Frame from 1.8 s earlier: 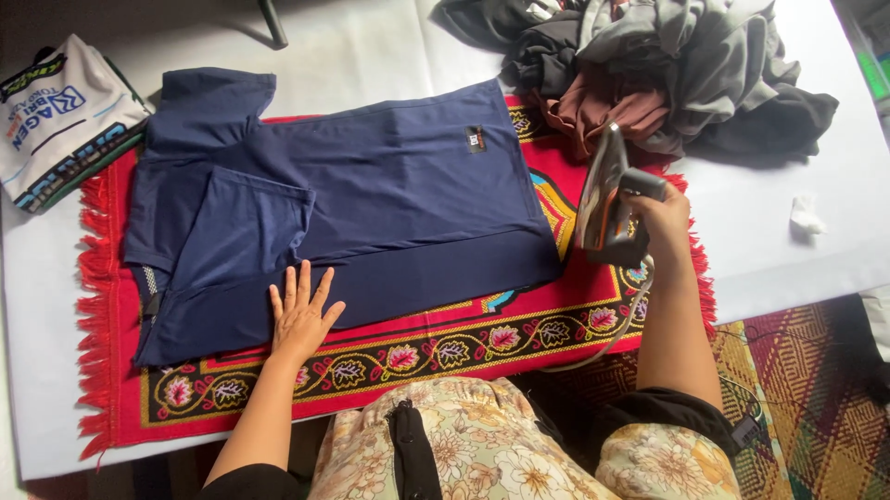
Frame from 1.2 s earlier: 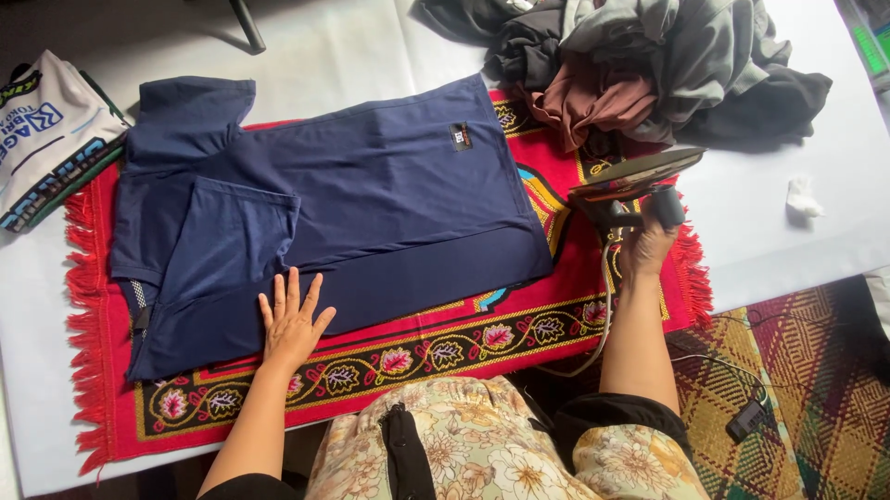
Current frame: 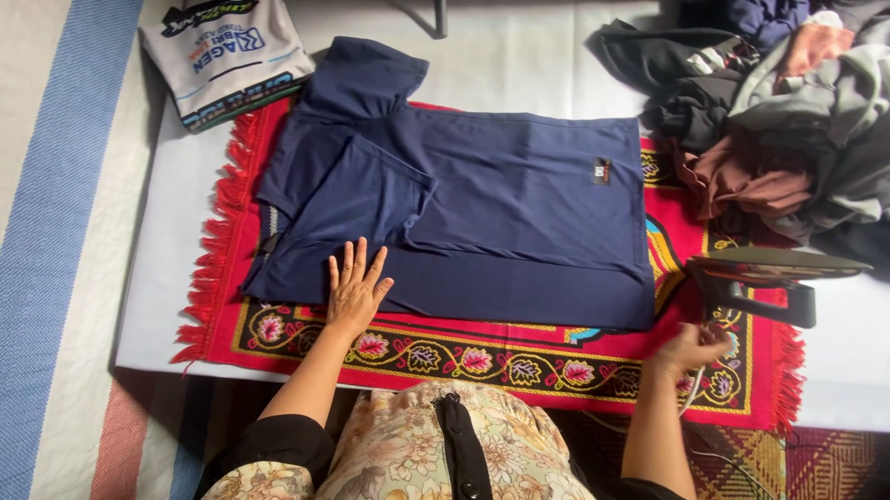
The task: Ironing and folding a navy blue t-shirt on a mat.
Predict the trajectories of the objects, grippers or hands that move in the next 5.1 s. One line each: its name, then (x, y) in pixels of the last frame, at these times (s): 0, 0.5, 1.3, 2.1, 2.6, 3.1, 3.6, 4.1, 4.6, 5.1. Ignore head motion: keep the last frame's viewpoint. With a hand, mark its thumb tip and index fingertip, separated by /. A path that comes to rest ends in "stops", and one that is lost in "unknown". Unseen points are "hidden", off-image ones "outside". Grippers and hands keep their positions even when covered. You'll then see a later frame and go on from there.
navy blue t-shirt: (448, 208) (448, 208) (467, 209) (463, 208) (461, 209) (457, 209) (457, 209) (457, 209) (457, 209) (460, 235)
left hand: (392, 281)/(383, 247) (329, 254)/(313, 224) (322, 241)/(314, 230) (346, 246)/(339, 251) (366, 268)/(355, 257) (395, 265)/(383, 228) (382, 274)/(356, 227) (354, 242)/(345, 218) (304, 131)/(300, 110) (305, 123)/(283, 95)
right hand: (691, 326)/(717, 325) (456, 189)/(455, 174) (412, 171)/(413, 161) (457, 220)/(465, 224) (446, 231)/(453, 225) (401, 265)/(398, 227) (408, 268)/(405, 229) (509, 229)/(523, 199) (625, 171)/(639, 156) (647, 141)/(632, 133)

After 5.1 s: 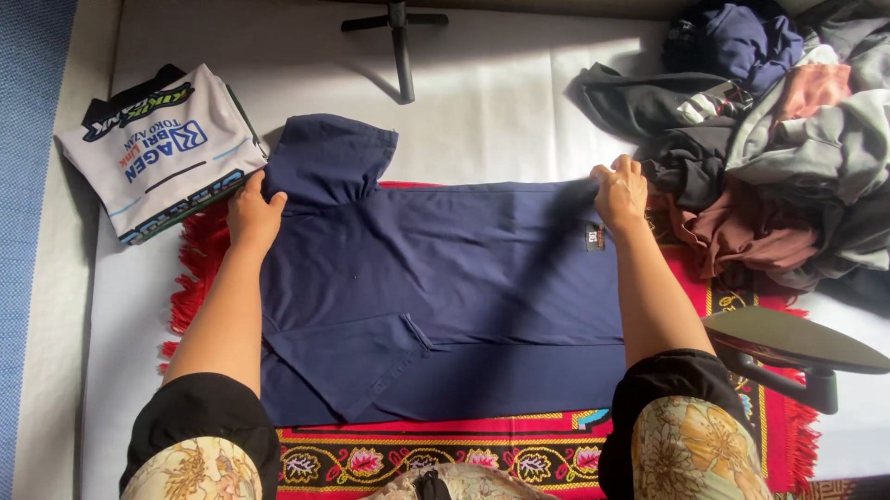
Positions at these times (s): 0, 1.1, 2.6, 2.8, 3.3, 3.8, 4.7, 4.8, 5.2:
navy blue t-shirt: (438, 289) (446, 297) (452, 317) (454, 317) (461, 322) (469, 331) (463, 326) stops
left hand: (283, 195)/(261, 172) (269, 224)/(266, 218) (291, 302)/(281, 290) (295, 300)/(279, 278) (305, 304)/(291, 284) (316, 332)/(300, 298) (327, 362)/(327, 305) (323, 362)/(324, 305) (347, 328)/(337, 297)
right hand: (605, 181)/(590, 175) (646, 220)/(643, 224) (575, 295)/(563, 288) (477, 268)/(472, 269) (393, 263)/(401, 242) (404, 300)/(417, 281) (420, 358)/(426, 347) (417, 353)/(421, 343) (412, 333)/(423, 330)

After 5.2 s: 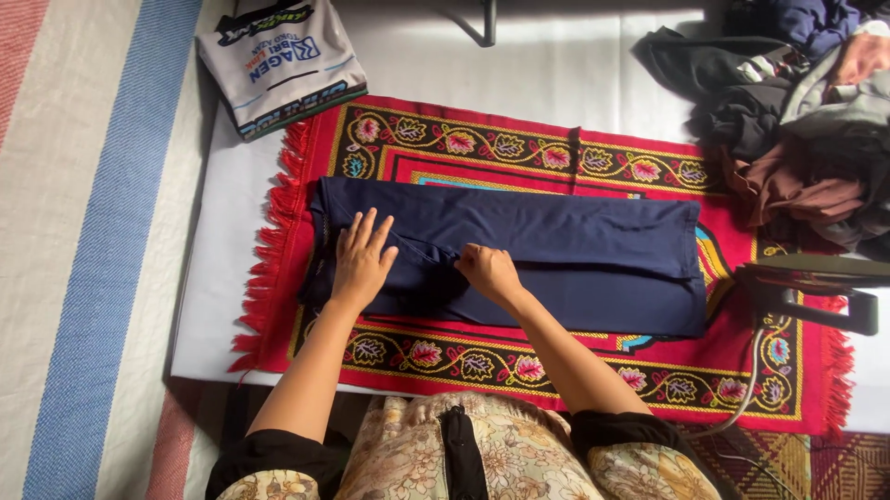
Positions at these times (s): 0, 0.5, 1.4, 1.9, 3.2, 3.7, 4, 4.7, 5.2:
navy blue t-shirt: (506, 260) (505, 258) (497, 254) (496, 256) (482, 253) (487, 260) (487, 251) stops
left hand: (396, 249)/(389, 216) (405, 236)/(404, 217) (500, 258)/(497, 259) (469, 215)/(458, 186) (354, 192)/(358, 166) (331, 172)/(328, 175) (349, 171)/(347, 159) (491, 241)/(490, 206) (470, 235)/(460, 201)
right hand: (457, 263)/(468, 262) (603, 241)/(607, 243) (701, 264)/(725, 254) (594, 238)/(621, 207) (680, 212)/(678, 193) (679, 214)/(690, 210) (700, 207)/(711, 200) (622, 238)/(651, 209) (757, 318)/(774, 333)

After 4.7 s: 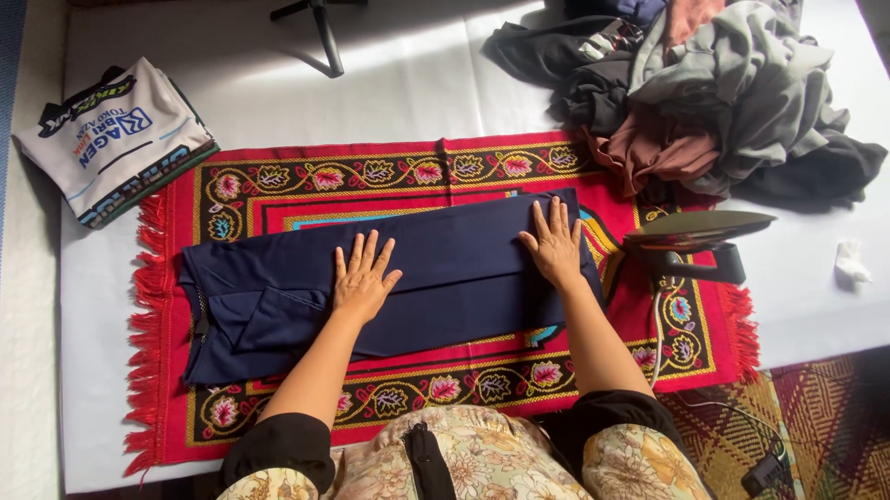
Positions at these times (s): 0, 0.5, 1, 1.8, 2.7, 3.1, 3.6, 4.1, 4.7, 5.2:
clothes iron with dark handle: (691, 242) (691, 242) (698, 232) (397, 258) (390, 249) (438, 243) (511, 242) (571, 240) (579, 244) (575, 247)
left hand: (399, 271)/(390, 238) (377, 271)/(359, 241) (361, 269)/(342, 244) (332, 293)/(291, 262) (331, 295)/(290, 265) (329, 295)/(288, 265) (326, 294)/(284, 263) stops
right hand: (519, 234)/(537, 200) (658, 272)/(676, 281) (692, 242)/(704, 247) (411, 239)/(427, 217) (404, 240)/(418, 217) (450, 227)/(469, 208) (515, 224)/(539, 210) (571, 217)/(598, 210) (574, 221)/(600, 216) (571, 225)/(598, 214)

